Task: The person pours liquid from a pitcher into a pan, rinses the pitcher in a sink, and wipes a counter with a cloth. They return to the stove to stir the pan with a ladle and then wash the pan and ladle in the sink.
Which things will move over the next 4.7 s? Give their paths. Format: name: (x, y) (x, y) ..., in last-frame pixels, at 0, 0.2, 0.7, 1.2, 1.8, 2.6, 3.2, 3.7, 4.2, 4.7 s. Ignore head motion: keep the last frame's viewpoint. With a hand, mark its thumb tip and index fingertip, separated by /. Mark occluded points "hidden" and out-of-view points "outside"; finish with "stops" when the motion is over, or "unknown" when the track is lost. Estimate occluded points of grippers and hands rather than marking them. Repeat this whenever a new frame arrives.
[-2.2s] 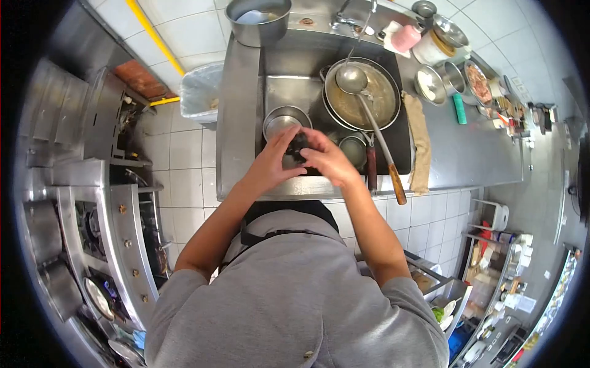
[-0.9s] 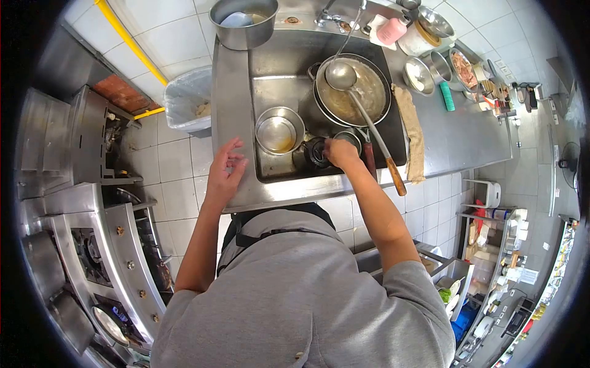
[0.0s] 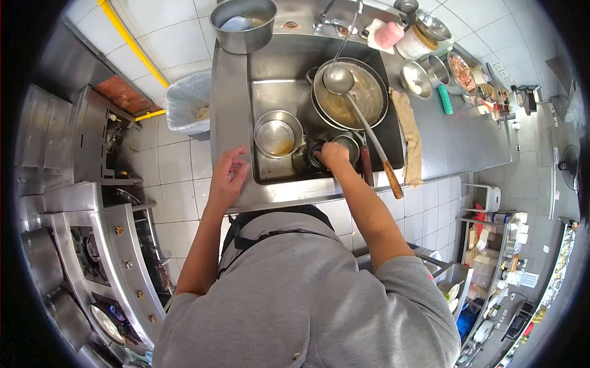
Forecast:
steel thermos pitcher with black lid: (311, 156) (315, 156) (297, 145) (322, 70) (333, 38) (367, 49) (353, 56) (465, 156) (491, 197) (489, 227)
left hand: (246, 168)/(244, 150) (244, 169)/(242, 152) (263, 159)/(264, 144) (336, 12)/(338, 11) (315, 17)/(310, 12) (350, 32)/(347, 35) (328, 37)/(329, 46) (356, 48)/(355, 42) (395, 85)/(385, 92) (474, 141)/(471, 131)
right hand: (315, 157)/(328, 152) (324, 155)/(337, 148) (304, 152)/(311, 153) (358, 69)/(354, 81) (354, 42)/(348, 50) (393, 59)/(384, 65) (388, 65)/(380, 76) (501, 184)/(489, 193) (500, 212)/(494, 218) (493, 237)/(489, 241)

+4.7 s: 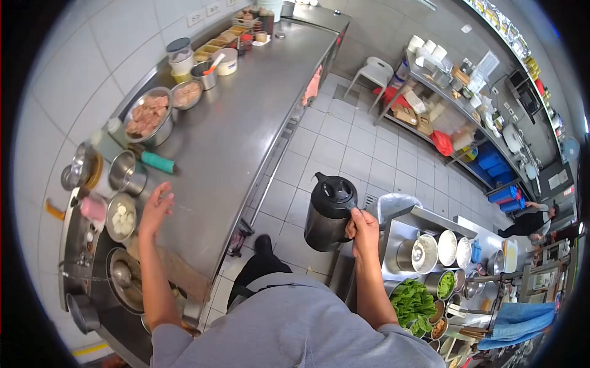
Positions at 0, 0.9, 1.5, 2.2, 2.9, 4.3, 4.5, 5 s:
steel thermos pitcher with black lid: (329, 213) (267, 77) (186, 39) (156, 67) (157, 77) hidden hidden (90, 141)
frying pan with dark red handle: (127, 280) (127, 280) (127, 280) (127, 280) (127, 280) (132, 293) (132, 286) (130, 281)
steel ladle with wooden handle: (135, 279) (135, 279) (135, 279) (135, 279) (135, 279) (149, 298) (144, 280) (140, 292)
long tan cloth: (175, 270) (175, 270) (175, 270) (175, 270) (156, 254) (179, 357) stops
left hand: (171, 196)/(168, 184) (188, 99)/(186, 85) (178, 109)/(174, 114) (191, 246)/(180, 250) (188, 268)/(189, 272) (193, 348)/(187, 351) (172, 334)/(166, 339) (157, 321)/(160, 322)
right hand: (355, 209)/(355, 225) (318, 82)/(322, 95) (205, 20)/(209, 25) (164, 43)/(166, 49) (164, 55)/(166, 62) (159, 314)/(162, 318) (147, 284)/(146, 290) (143, 289)/(144, 296)

